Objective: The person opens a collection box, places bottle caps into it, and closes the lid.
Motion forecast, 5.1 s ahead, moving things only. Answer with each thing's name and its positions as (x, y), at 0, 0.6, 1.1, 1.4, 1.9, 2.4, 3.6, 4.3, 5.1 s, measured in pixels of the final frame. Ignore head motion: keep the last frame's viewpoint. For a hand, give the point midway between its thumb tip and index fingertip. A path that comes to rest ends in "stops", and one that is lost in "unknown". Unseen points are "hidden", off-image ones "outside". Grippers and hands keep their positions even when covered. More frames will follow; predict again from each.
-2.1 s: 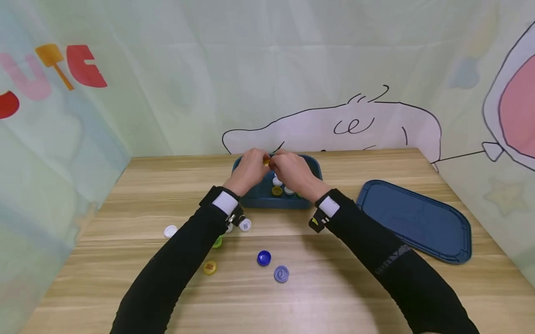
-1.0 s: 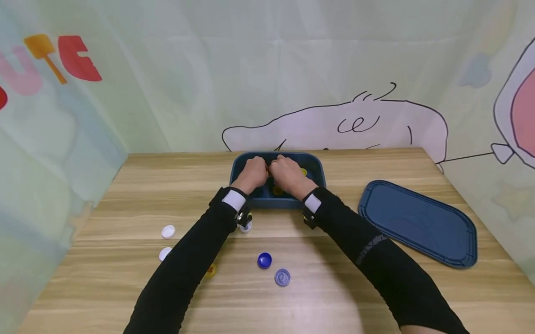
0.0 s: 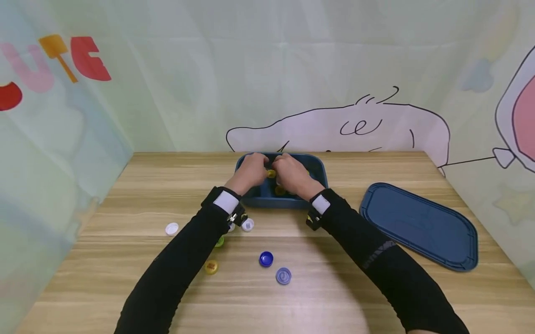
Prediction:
white bottle cap: (247, 225) (247, 225) (247, 223) (248, 225) (250, 226) (248, 216) hidden (270, 179) (271, 181)
left hand: (273, 167) (260, 205) (252, 221) (254, 226) (256, 227) (261, 218) (272, 180) (272, 183) (273, 179)
right hand: (281, 172) (269, 199) (257, 229) (260, 229) (259, 229) (260, 221) (276, 177) (279, 181) (282, 176)

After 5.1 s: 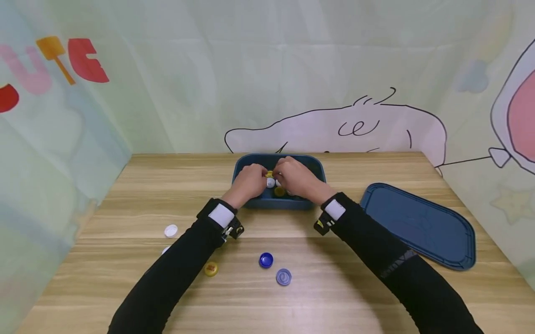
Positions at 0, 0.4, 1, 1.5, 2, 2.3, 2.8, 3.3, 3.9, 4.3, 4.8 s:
light blue bottle cap: (283, 276) (283, 276) (283, 276) (282, 281) (281, 286) (281, 292) (274, 269) (272, 203) (268, 182) hidden hidden
left hand: (272, 180) (280, 187) (281, 259) (288, 283) (286, 289) (287, 293) (290, 273) (284, 204) (277, 181) (271, 188) (271, 189)
right hand: (281, 177) (279, 195) (289, 265) (290, 281) (289, 285) (290, 294) (288, 275) (283, 210) (277, 185) (275, 190) (275, 190)

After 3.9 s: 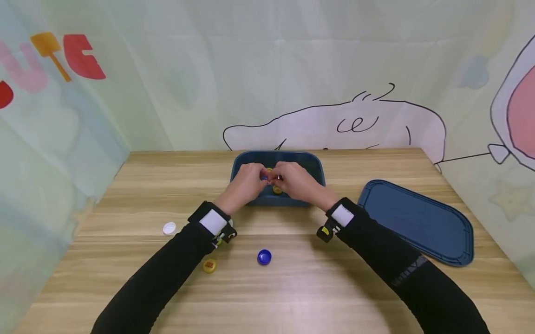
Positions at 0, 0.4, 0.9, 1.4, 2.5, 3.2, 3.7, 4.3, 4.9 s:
dark blue bottle cap: (264, 257) (264, 257) (264, 257) (264, 257) (264, 257) (257, 259) (257, 262) (256, 260) (253, 232)
left hand: (275, 179) (269, 186) (269, 187) (270, 186) (260, 238) (268, 264) (266, 268) (264, 269) (264, 238)
right hand: (275, 182) (274, 187) (273, 188) (274, 187) (272, 240) (269, 267) (270, 267) (268, 265) (264, 237)

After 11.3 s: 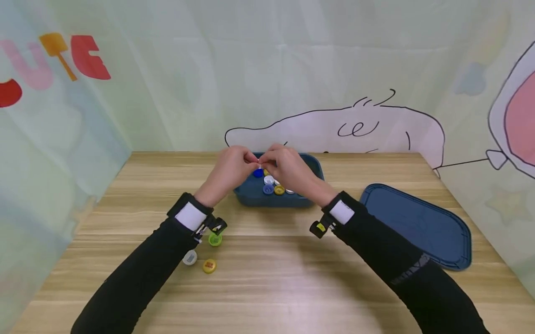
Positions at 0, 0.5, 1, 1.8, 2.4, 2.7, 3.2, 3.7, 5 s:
white bottle cap: (259, 165) (257, 169) hidden hidden (256, 180) stops
green bottle cap: (215, 238) (215, 238) (215, 238) (215, 238) (215, 238) (215, 238) (215, 238) (211, 239) (224, 224)
left hand: (265, 166) (257, 174) (261, 178) (261, 180) (260, 176) (252, 172) (220, 220) (217, 242) (239, 228)
right hand: (266, 166) (265, 172) (266, 178) (267, 179) (265, 172) (257, 175) (224, 226) (223, 243) (237, 231)

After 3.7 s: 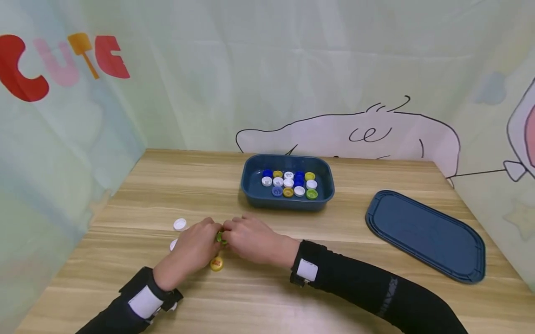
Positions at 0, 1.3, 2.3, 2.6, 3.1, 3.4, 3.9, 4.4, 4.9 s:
green bottle cap: (221, 238) (234, 223) hidden hidden hidden hidden (266, 192) stops
left hand: (226, 240) (248, 227) (266, 185) (268, 184) (268, 184) (269, 186) (268, 184) (252, 187) (215, 245)
right hand: (231, 242) (246, 231) (272, 184) (274, 187) (272, 190) (274, 189) (275, 188) (274, 184) (244, 235)

